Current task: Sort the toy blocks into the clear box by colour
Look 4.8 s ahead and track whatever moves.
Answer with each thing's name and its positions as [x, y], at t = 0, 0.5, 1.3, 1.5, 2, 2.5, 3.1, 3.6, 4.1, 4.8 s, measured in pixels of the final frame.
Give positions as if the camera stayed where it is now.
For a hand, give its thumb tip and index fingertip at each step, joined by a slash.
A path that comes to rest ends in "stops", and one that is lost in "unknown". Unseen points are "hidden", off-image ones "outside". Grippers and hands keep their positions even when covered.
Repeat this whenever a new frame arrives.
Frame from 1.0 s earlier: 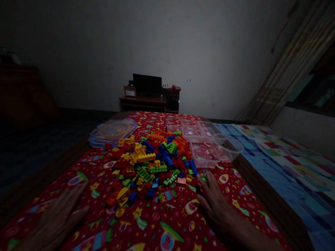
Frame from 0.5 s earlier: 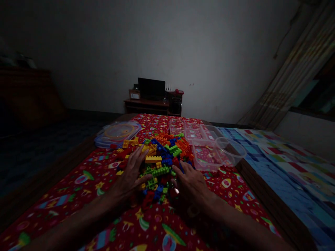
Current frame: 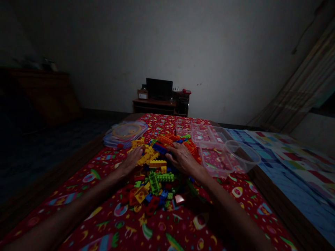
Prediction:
orange blocks: hidden hidden hidden hidden [160, 139] [162, 139] [168, 146] [173, 143] [173, 143] [200, 134]
right hand: [168, 155]/[167, 151] [182, 146]/[176, 144] [178, 152]/[175, 145] [178, 152]/[175, 145] [190, 146]/[183, 139] [189, 155]/[189, 153] [189, 145]/[187, 145] [176, 150]/[177, 148] [174, 150]/[177, 148] [201, 135]/[204, 136]

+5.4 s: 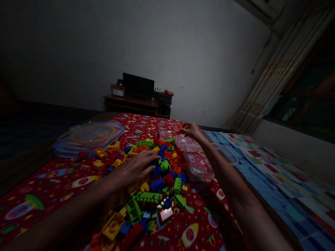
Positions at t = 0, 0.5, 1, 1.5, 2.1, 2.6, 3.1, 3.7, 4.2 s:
orange blocks: [181, 130] [173, 133] [165, 137] stops
long orange block: hidden hidden hidden hidden hidden hidden hidden [145, 143] [155, 161]
left hand: [154, 166]/[161, 160] [154, 167]/[161, 160] [152, 165]/[156, 160] [147, 160]/[148, 160] [145, 159]/[145, 156] [144, 159]/[141, 158] [143, 154]/[147, 144] [146, 146]/[140, 142] [139, 146]/[138, 150]
right hand: [181, 130]/[181, 130] [170, 128]/[169, 128] [168, 144]/[168, 149] [168, 158]/[168, 154] [166, 149]/[170, 151] [174, 144]/[177, 149] [173, 131]/[175, 126] [150, 153]/[149, 147] [162, 163]/[167, 166]

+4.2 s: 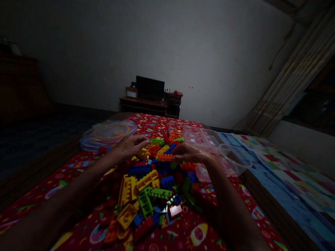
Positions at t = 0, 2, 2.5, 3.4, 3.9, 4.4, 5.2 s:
long orange block: [165, 158] [191, 124] hidden hidden hidden hidden hidden
small yellow block: hidden hidden hidden [172, 137] [202, 137] [199, 138] [194, 141]
left hand: [151, 143]/[149, 146] [155, 147]/[158, 146] [150, 140]/[146, 138] [162, 149]/[161, 151] [159, 155]/[161, 152] [149, 167]/[154, 159] [139, 157]/[143, 151]
right hand: [172, 159]/[177, 163] [186, 124]/[188, 121] [165, 133]/[166, 141] [170, 144]/[173, 147] [201, 140]/[201, 145] [187, 142]/[183, 144] [155, 171]/[153, 167]

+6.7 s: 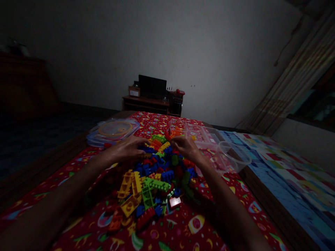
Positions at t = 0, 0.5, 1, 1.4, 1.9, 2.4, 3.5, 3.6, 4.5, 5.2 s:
long yellow block: [164, 147] [160, 148] [194, 130] [193, 134] [192, 138] stops
long red block: hidden hidden hidden hidden hidden hidden [159, 144] [163, 142] [206, 140] [211, 164]
left hand: [148, 153]/[150, 147] [156, 145]/[158, 141] [152, 147]/[155, 143] [150, 148]/[154, 143] [148, 145]/[152, 141] [151, 150]/[155, 146] [150, 144]/[146, 142] [158, 142]/[154, 138] [154, 138]/[154, 139] [154, 141]/[154, 142]
right hand: [173, 143]/[169, 145] [164, 151]/[162, 145] [195, 132]/[195, 135] [187, 135]/[184, 135] [163, 154]/[155, 150] [163, 155]/[149, 152] [167, 145]/[165, 144] [167, 142]/[165, 143] [208, 143]/[207, 144] [210, 139]/[211, 140]

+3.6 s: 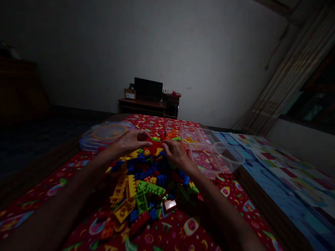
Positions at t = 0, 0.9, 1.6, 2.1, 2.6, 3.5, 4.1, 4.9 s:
long red block: [157, 145] [200, 142] [205, 166] stops
small red block: hidden hidden [205, 141] [203, 144] hidden hidden [202, 158] [202, 158]
blue block: hidden hidden hidden hidden hidden hidden [154, 153] [223, 150]
left hand: [153, 145]/[149, 142] [149, 141]/[149, 142] [149, 144]/[149, 145] [147, 146]/[147, 146] [147, 155]/[149, 153] [135, 161]/[135, 160] [153, 156]/[157, 143] [152, 151]/[154, 150]
right hand: [162, 144]/[160, 146] [203, 145]/[202, 146] [204, 141]/[206, 142] [204, 142]/[204, 141] [178, 147]/[176, 149] [168, 149]/[171, 150] [157, 156]/[155, 151] [228, 150]/[227, 151]

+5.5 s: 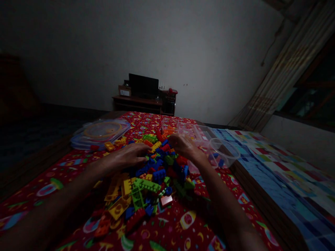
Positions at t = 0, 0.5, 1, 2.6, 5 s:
small green block: hidden [153, 139] [151, 142] [205, 130] hidden
left hand: [147, 158]/[152, 152] [149, 151]/[150, 148] [147, 147]/[150, 142] [150, 147]/[153, 146] [143, 146]/[145, 146]
right hand: [172, 143]/[168, 143] [166, 153]/[156, 146] [161, 150]/[153, 138] [207, 132]/[208, 129] unknown

